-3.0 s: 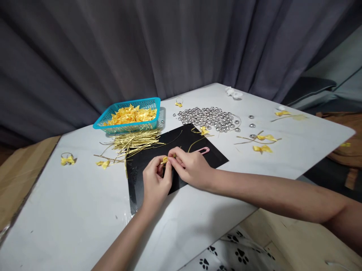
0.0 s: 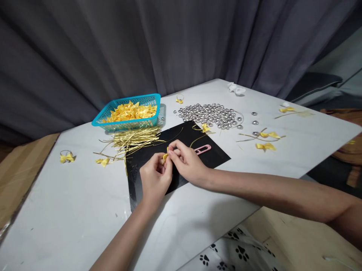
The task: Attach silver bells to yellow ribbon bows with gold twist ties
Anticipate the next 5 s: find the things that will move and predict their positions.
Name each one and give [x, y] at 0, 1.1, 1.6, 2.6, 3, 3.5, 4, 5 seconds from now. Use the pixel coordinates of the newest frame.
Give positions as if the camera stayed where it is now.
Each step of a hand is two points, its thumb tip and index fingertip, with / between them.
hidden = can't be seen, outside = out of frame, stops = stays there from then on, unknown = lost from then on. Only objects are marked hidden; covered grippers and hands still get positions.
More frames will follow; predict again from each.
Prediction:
yellow ribbon bow: [165, 157] [165, 153] [165, 156] [162, 151] [162, 150] [164, 150] [163, 150] [160, 151]
left hand: [170, 158]/[170, 161] [168, 156]/[168, 157] [170, 158]/[169, 162] [166, 154]/[165, 156] [166, 152]/[164, 155] [166, 153]/[165, 155] [167, 153]/[165, 155] [162, 151]/[162, 155]

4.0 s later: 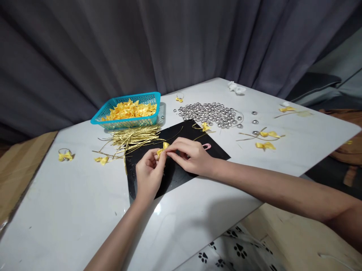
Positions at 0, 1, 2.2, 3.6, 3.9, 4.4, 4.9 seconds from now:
yellow ribbon bow: [163, 148] [160, 149] [168, 155] [166, 155] [167, 155] [164, 152] [167, 155]
left hand: [167, 151]/[165, 153] [162, 149]/[162, 154] [170, 160]/[171, 163] [170, 159]/[168, 163] [170, 159]/[169, 163] [167, 157]/[166, 159] [169, 159]/[169, 164]

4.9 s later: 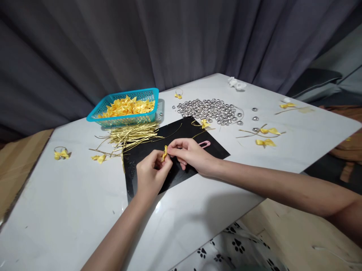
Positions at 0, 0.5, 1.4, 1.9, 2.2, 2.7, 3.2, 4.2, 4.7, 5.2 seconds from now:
left hand: [168, 157]/[168, 161] [170, 160]/[169, 165] [165, 154]/[163, 157] [165, 152]/[162, 155] [163, 151]/[161, 154] [167, 153]/[164, 157] [164, 151]/[163, 154] [170, 158]/[169, 163] [168, 152]/[166, 157] [171, 154]/[168, 159]

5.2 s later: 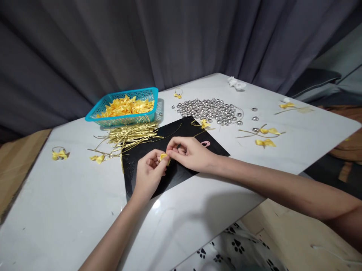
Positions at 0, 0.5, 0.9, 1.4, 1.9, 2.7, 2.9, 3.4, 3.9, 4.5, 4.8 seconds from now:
yellow ribbon bow: [163, 157] [165, 149] [162, 148] [162, 148] [160, 148] [162, 153] [156, 150] [157, 151] [154, 150] [160, 152] [161, 151]
gold twist tie: hidden hidden [168, 150] [168, 150] [167, 148] [170, 144] [167, 146] [161, 155] [162, 154] [164, 164] [165, 164]
left hand: [170, 155]/[168, 160] [165, 151]/[165, 153] [163, 151]/[163, 154] [162, 150]/[161, 155] [161, 149]/[160, 153] [163, 153]/[161, 158] [155, 151]/[156, 158] [156, 152]/[158, 158] [155, 151]/[157, 156] [161, 156]/[164, 159] [161, 153]/[163, 162]
right hand: [168, 153]/[170, 155] [168, 149]/[170, 151] [168, 148]/[171, 154] [167, 155]/[176, 151] [171, 147]/[173, 151] [175, 139]/[173, 140] [176, 143]/[174, 145] [169, 158]/[163, 161] [163, 154]/[158, 151] [160, 157]/[164, 161] [160, 159]/[164, 163]

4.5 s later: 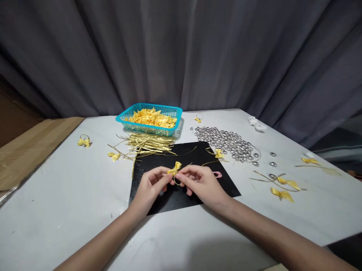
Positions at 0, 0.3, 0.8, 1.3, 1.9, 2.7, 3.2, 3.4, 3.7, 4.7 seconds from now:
right hand: [174, 175]/[176, 179] [173, 177]/[175, 181] [169, 184]/[173, 182] [177, 180]/[177, 185] [173, 180]/[176, 179] [173, 179]/[177, 180] [174, 178]/[177, 180] [175, 179]/[178, 181] [175, 177]/[178, 180] [177, 172]/[180, 175]

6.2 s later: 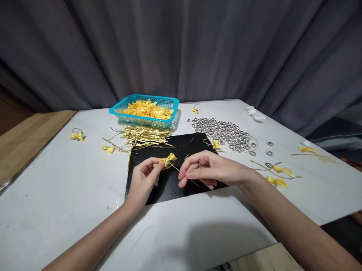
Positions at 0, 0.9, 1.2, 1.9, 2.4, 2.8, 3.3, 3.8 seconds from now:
gold twist tie: [181, 172] [169, 169] [170, 169] [171, 167] hidden hidden hidden hidden
left hand: [167, 161]/[165, 166] [168, 164]/[169, 166] [168, 166]/[170, 168] [170, 163]/[170, 166] [172, 165]/[172, 166] [172, 163]/[171, 167] [172, 165]/[172, 169] [172, 167]/[171, 169]
right hand: [184, 176]/[179, 179] [170, 167]/[166, 167] [168, 171]/[167, 171] [172, 167]/[174, 177] [172, 168]/[170, 176] [172, 168]/[171, 177] [172, 168]/[172, 177] [174, 167]/[174, 177]

